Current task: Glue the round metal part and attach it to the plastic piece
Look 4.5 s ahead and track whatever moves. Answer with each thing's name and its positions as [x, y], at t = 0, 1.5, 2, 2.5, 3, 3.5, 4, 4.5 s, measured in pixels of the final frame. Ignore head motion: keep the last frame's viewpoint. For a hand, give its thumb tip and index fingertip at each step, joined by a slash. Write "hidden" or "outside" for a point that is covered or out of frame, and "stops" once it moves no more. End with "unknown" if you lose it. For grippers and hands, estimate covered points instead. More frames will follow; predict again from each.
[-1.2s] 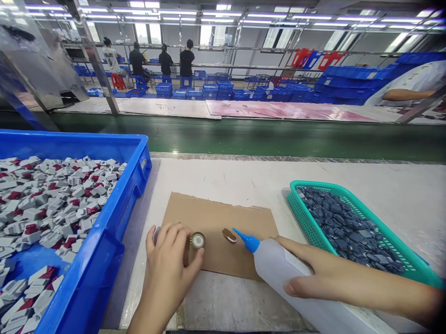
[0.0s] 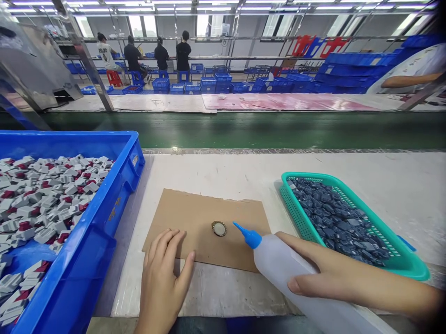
white glue bottle with blue nozzle: [303, 283] hidden [294, 272] [296, 271] [299, 269] [305, 263] [308, 268] [308, 268]
left hand: [189, 252]/[186, 233] [184, 256]/[183, 238] [184, 256]/[182, 238] [178, 259]/[179, 243] unknown

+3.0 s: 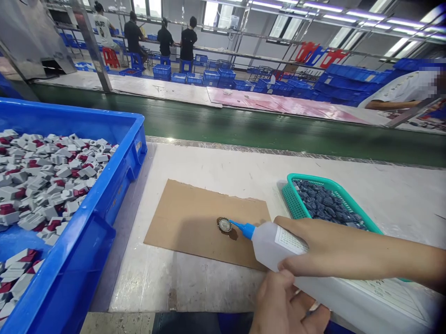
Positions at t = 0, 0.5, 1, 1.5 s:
right hand: [284, 260]/[283, 248] [283, 253]/[289, 241] [291, 260]/[292, 243] [296, 260]/[293, 244]

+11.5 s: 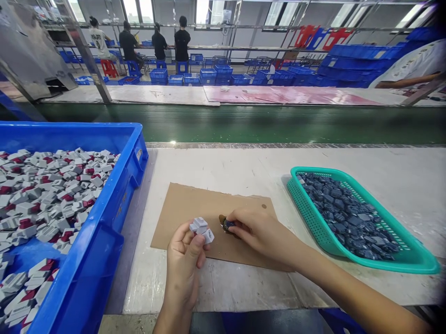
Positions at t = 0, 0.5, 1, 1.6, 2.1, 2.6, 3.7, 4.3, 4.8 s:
light grey plastic piece: [201, 230] [206, 230] [206, 232] [208, 235] [213, 240] [214, 243] [244, 265] [215, 250] [206, 247]
dark blue plastic piece: [230, 224] [231, 223] [235, 214] [225, 228] [228, 237] [227, 240] [255, 269] [223, 247] [210, 240]
left hand: [203, 231]/[200, 225] [214, 232]/[203, 221] [219, 234]/[206, 226] [218, 240]/[206, 229] [225, 246]/[212, 234] [216, 237]/[213, 227] [233, 241]/[245, 261] [206, 216]/[219, 242] [204, 213]/[216, 235]
right hand: [232, 224]/[231, 228] [231, 225]/[235, 229] [235, 219]/[234, 216] [224, 234]/[223, 226] [229, 244]/[228, 239] [227, 250]/[224, 241] [233, 203]/[219, 219] [233, 182]/[215, 190] [217, 237]/[209, 240]

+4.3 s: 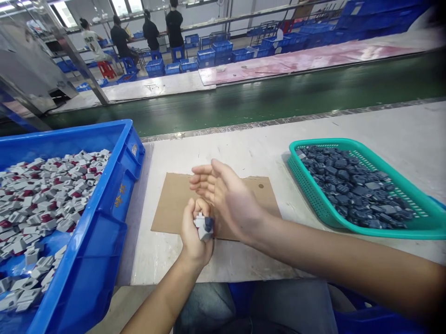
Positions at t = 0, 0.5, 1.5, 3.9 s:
light grey plastic piece: [202, 226] [194, 225] [220, 248] hidden
dark blue plastic piece: [209, 224] [195, 217] [227, 243] [237, 265]
left hand: [193, 197]/[205, 219] [193, 196]/[202, 213] [210, 215]/[220, 235] unknown
right hand: [209, 161]/[195, 171] [195, 212]/[190, 216] [203, 170]/[185, 180] [210, 199]/[201, 222]

